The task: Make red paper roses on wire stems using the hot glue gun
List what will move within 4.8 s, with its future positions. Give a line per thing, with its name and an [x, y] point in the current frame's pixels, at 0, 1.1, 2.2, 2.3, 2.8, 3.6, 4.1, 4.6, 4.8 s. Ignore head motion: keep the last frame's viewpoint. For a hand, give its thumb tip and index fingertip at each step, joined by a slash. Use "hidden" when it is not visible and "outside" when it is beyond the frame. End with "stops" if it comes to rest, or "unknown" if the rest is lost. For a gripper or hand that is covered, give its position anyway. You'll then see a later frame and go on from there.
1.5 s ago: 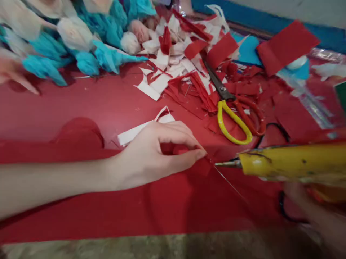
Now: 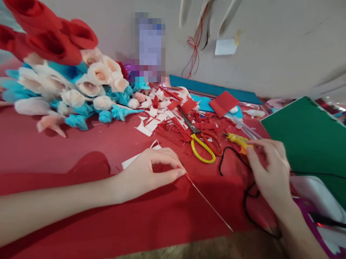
yellow hot glue gun: [242, 142] [249, 148] stops
wire stem with red paper: [190, 180] [177, 190] [172, 184] [172, 184] [173, 183] [173, 181] [174, 182] stops
left hand: [184, 171]/[181, 181] [169, 181]/[169, 193] [171, 173]/[162, 187] [171, 173]/[163, 185] [173, 173]/[166, 186] [173, 172]/[162, 183] [176, 171]/[171, 184] [177, 176]/[172, 188] [178, 178]/[172, 187]
right hand: [249, 148]/[246, 146] [177, 186]/[179, 191] [173, 183]/[176, 185] [174, 182]/[176, 185] [177, 181]/[177, 186] [176, 181]/[176, 185] [177, 178]/[181, 188] [172, 177]/[177, 187] [175, 178]/[187, 193]

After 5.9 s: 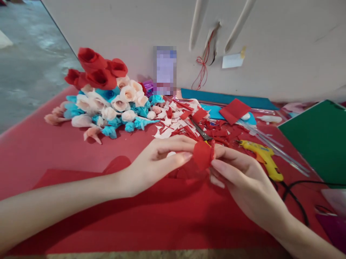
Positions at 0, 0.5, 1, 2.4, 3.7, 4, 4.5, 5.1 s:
wire stem with red paper: [207, 158] [210, 158] [207, 160] [199, 159] [202, 163] [203, 165] [204, 168] [202, 197]
left hand: [194, 154]/[211, 159] [194, 158]/[215, 168] [202, 166]/[209, 171] [203, 162]/[193, 168] [201, 167]/[201, 177] [203, 171]/[203, 177] [204, 177]/[202, 187] [204, 201]/[203, 210]
right hand: [211, 160]/[210, 166] [209, 160]/[210, 164] [202, 165]/[207, 169] [190, 184]/[193, 179] [192, 182]/[192, 195] [194, 181]/[195, 193] [208, 178]/[210, 176] [210, 199]/[209, 199]

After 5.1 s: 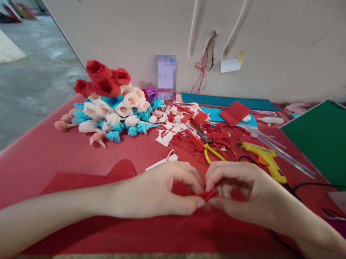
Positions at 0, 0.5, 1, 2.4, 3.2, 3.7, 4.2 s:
wire stem with red paper: [202, 198] [200, 185] [198, 176] [181, 175] [183, 165] [189, 171] [189, 173]
left hand: [203, 202]/[203, 211] [204, 191]/[208, 192] [196, 176]/[202, 179] [205, 182]/[214, 176] [198, 165]/[201, 172] [195, 171]/[199, 177] [196, 174]/[200, 178]
right hand: [210, 201]/[209, 200] [211, 189]/[214, 187] [208, 177]/[208, 177] [211, 173]/[217, 180] [255, 150]/[253, 144] [266, 158]/[269, 153] [270, 158]/[273, 154]

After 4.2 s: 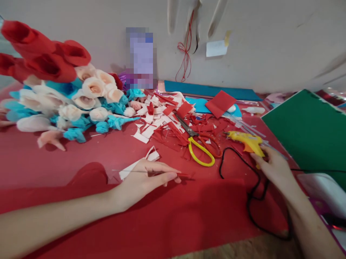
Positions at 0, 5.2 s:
wire stem with red paper: [169, 173] [158, 170]
left hand: [176, 173]/[181, 177] [173, 171]/[179, 164]

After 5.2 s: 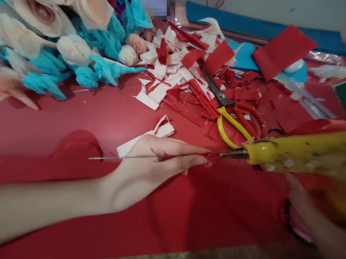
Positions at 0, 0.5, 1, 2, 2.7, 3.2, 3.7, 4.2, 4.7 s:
left hand: [201, 161]/[217, 152] [203, 160]/[217, 154] [200, 158]/[214, 162] unknown

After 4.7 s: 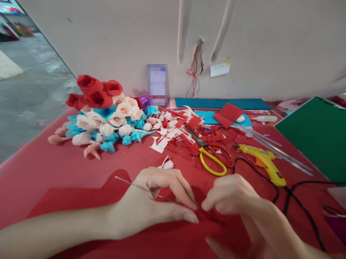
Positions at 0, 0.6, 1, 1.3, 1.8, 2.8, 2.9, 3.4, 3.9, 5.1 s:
wire stem with red paper: [178, 204] [182, 200] [183, 187] [184, 187] [186, 188] [186, 185] [186, 184] [182, 179] [180, 174] [183, 176]
left hand: [197, 221]/[199, 216] [195, 216]/[196, 212] [195, 192]/[192, 194] [192, 193]/[193, 194] [192, 190]/[190, 194] [191, 186]/[190, 190] [191, 186]/[191, 188] [190, 183]/[190, 185] [188, 175]/[185, 179] [191, 179]/[189, 181]
right hand: [219, 230]/[220, 212] [199, 211]/[209, 222] [197, 195]/[198, 208] [207, 199]/[200, 208] [211, 189]/[199, 195] [210, 168]/[206, 167] [209, 175]/[209, 172] [206, 189]/[206, 197] [215, 148]/[220, 161] [196, 177]/[189, 185]

